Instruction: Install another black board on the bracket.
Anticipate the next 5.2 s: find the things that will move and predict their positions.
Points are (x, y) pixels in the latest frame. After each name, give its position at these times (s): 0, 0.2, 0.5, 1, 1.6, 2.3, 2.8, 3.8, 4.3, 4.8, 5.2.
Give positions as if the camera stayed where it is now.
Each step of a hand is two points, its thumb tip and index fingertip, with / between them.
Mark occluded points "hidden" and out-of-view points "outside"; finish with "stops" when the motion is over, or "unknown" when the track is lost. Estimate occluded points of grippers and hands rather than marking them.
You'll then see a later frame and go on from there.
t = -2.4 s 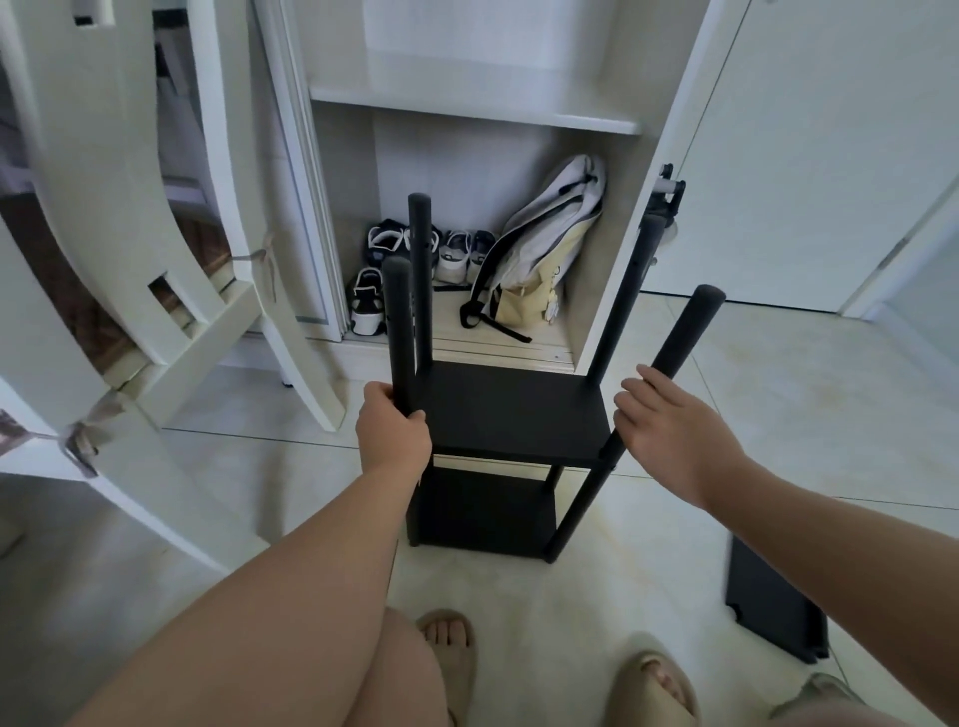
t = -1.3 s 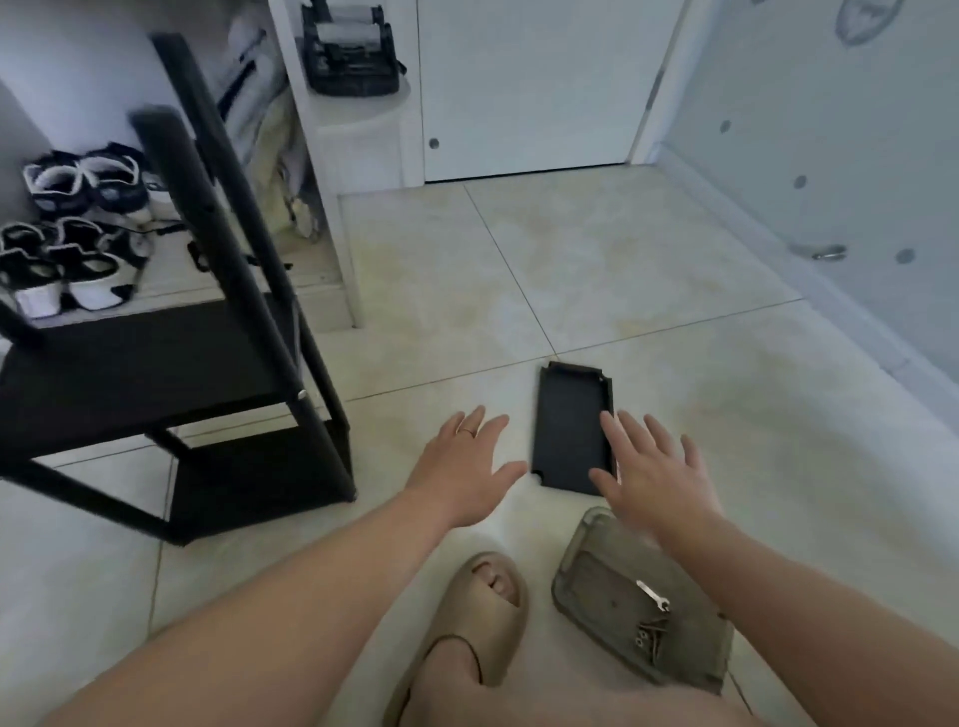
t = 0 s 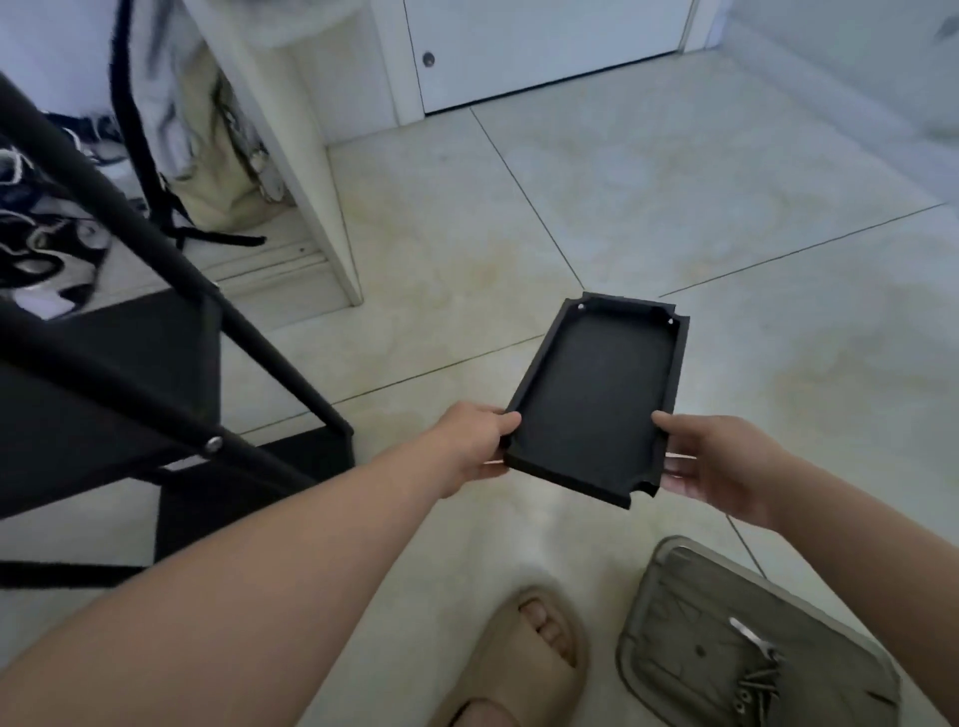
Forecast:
black notched shelf board: (599, 397) (615, 376) hidden hidden hidden hidden hidden hidden hidden hidden hidden
left hand: (518, 421)/(526, 425) (471, 376)/(487, 400) unknown
right hand: (649, 420)/(639, 431) (690, 387)/(669, 402) unknown

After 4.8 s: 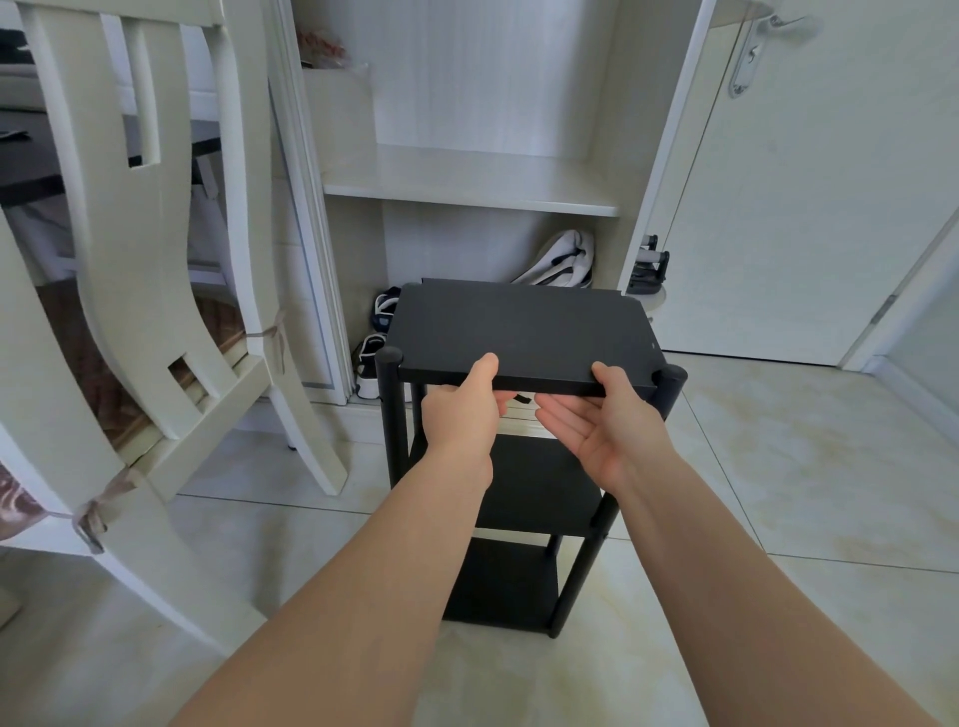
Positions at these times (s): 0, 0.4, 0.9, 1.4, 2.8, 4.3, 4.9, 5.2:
black shelf rack frame: (532, 487) (532, 487) (532, 487) (532, 487) (532, 487) (537, 497) (537, 524) (525, 533)
black notched shelf board: (524, 333) (525, 335) (528, 327) (529, 329) (525, 350) (526, 347) (541, 353) (541, 359)
left hand: (490, 360)/(484, 376) (491, 363)/(486, 380) (494, 344)/(495, 372) (495, 348)/(494, 371) (481, 367)/(460, 396) (518, 377)/(518, 394) (568, 387)/(544, 399) (528, 379)/(526, 390)
right hand: (582, 368)/(566, 380) (583, 370)/(566, 383) (599, 338)/(575, 361) (598, 352)/(573, 367) (607, 375)/(583, 391) (659, 360)/(654, 349) (668, 378)/(671, 398) (615, 406)/(610, 427)

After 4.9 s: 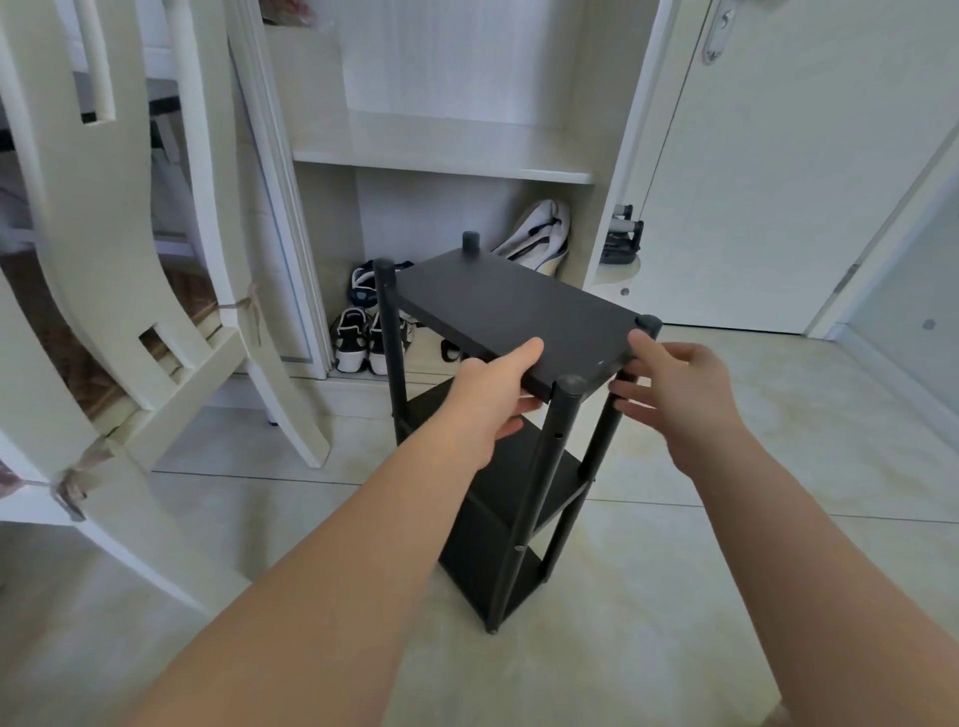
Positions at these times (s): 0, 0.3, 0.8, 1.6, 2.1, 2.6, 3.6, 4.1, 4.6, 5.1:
black shelf rack frame: (509, 472) (498, 480) (482, 474) (478, 474) stops
black notched shelf board: (512, 312) (512, 317) (495, 317) (501, 315) (497, 308) (500, 299) (502, 278) (501, 310) stops
left hand: (538, 343)/(517, 357) (499, 336)/(498, 348) (465, 337)/(464, 359) (463, 339)/(464, 359) (460, 322)/(460, 333) (452, 298)/(455, 311) (454, 313)/(462, 306) (445, 315)/(449, 327) (443, 319)/(443, 329) (442, 317)/(432, 337)
right hand: (631, 331)/(636, 352) (582, 359)/(578, 380) (586, 322)/(576, 348) (572, 338)/(574, 349) (569, 332)/(566, 346) (575, 310)/(570, 330) (569, 327)/(556, 323) (566, 321)/(556, 336) (570, 330)/(563, 346) (560, 328)/(555, 345)

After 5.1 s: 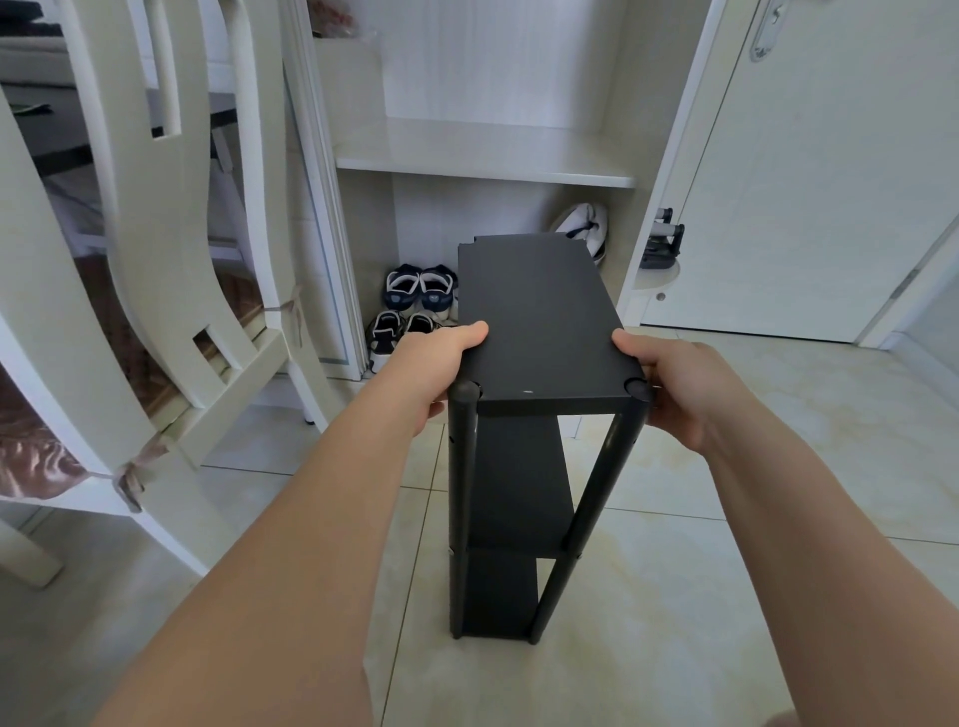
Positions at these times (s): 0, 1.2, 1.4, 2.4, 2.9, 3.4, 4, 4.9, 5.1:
black notched shelf board: (541, 319) (551, 293) (551, 293) (543, 311) (541, 329) (536, 335) (540, 333) (537, 352) (536, 356)
left hand: (487, 324)/(476, 344) (491, 296)/(492, 316) (489, 293)/(488, 312) (482, 308)/(475, 327) (485, 332)/(476, 352) (486, 339)/(476, 364) (493, 336)/(486, 352) (490, 356)/(486, 383) (490, 359)/(483, 387)
right hand: (607, 337)/(601, 354) (620, 313)/(606, 335) (624, 302)/(612, 324) (616, 319)/(609, 343) (608, 337)/(606, 356) (603, 348)/(598, 367) (607, 350)/(602, 375) (598, 373)/(601, 402) (596, 377)/(602, 407)

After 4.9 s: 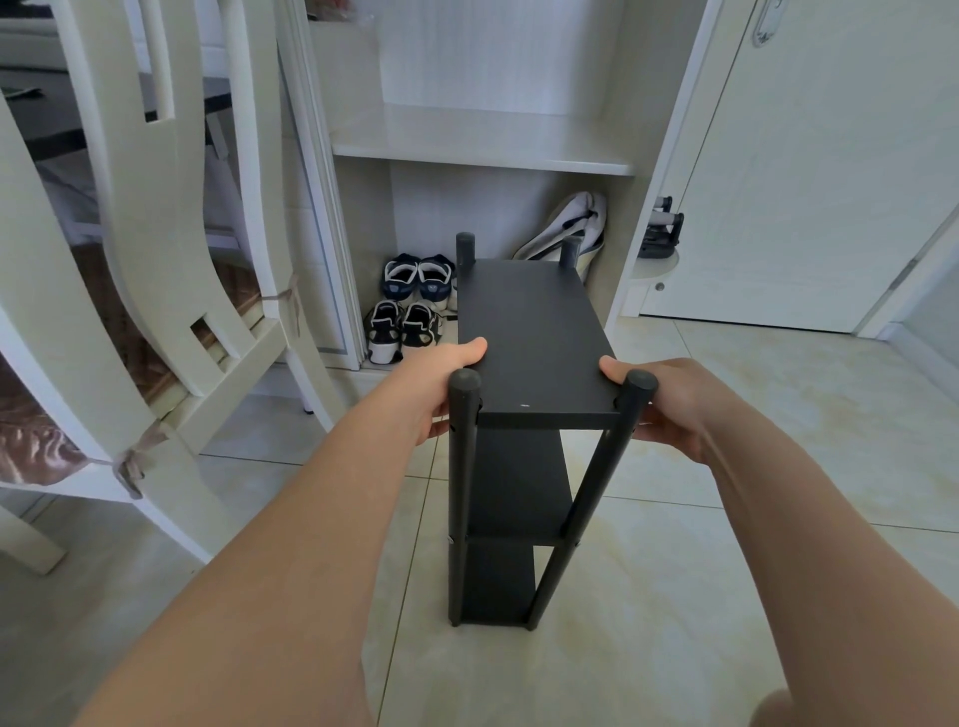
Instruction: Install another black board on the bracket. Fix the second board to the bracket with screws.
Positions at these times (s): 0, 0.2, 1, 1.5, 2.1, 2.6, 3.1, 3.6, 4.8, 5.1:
black shelf rack frame: (517, 483) (517, 483) (505, 486) (564, 469) (602, 498) (516, 479) (491, 487) stops
black notched shelf board: (533, 339) (532, 342) (516, 324) (666, 333) (777, 523) (645, 503) (617, 503) stops
left hand: (487, 343)/(483, 370) (487, 346)/(481, 374) (476, 500)/(473, 483) (592, 461)/(584, 445) (706, 551)/(693, 539) (595, 541)/(587, 536) (602, 557)/(594, 542) (773, 690)/(773, 670) outside outside
right hand: (594, 360)/(597, 389) (593, 363)/(598, 394) (466, 393)/(446, 359) (713, 356)/(701, 340) (850, 574)/(846, 553) (708, 570)/(702, 568) (694, 599)/(691, 566) outside outside outside

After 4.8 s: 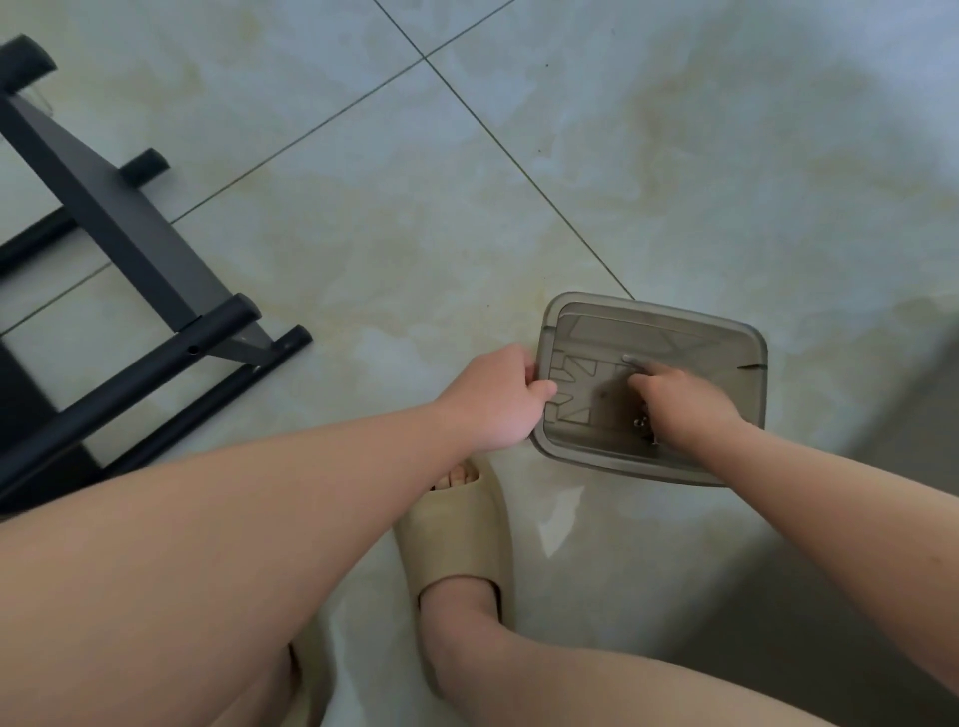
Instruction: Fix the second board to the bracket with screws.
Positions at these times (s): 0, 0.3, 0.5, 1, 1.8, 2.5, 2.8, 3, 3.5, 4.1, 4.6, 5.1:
black shelf rack frame: (60, 360) (60, 360) (60, 360) (60, 360) outside stops
black notched shelf board: (135, 232) (135, 232) (135, 232) (135, 232) (115, 219) stops
silver screw: hidden (634, 362) (597, 311) (185, 302) (198, 335) (195, 353) (189, 353) (187, 355) (190, 357) (192, 357) (194, 357) (183, 353)
left hand: (550, 377)/(542, 395) (548, 371)/(529, 377) (466, 341)/(449, 354) (69, 319)/(77, 331) (190, 299)/(192, 341) (183, 304)/(198, 343) stops
right hand: (659, 402)/(644, 402) (637, 361)/(641, 356) (592, 318)/(594, 313) (231, 299)/(195, 294) (228, 350)/(210, 340) (221, 367)/(206, 366) (209, 360)/(187, 357) (210, 359)/(182, 361) (207, 366)/(191, 363) (212, 363)/(188, 360) (211, 365)/(198, 366) (204, 361)/(186, 361)

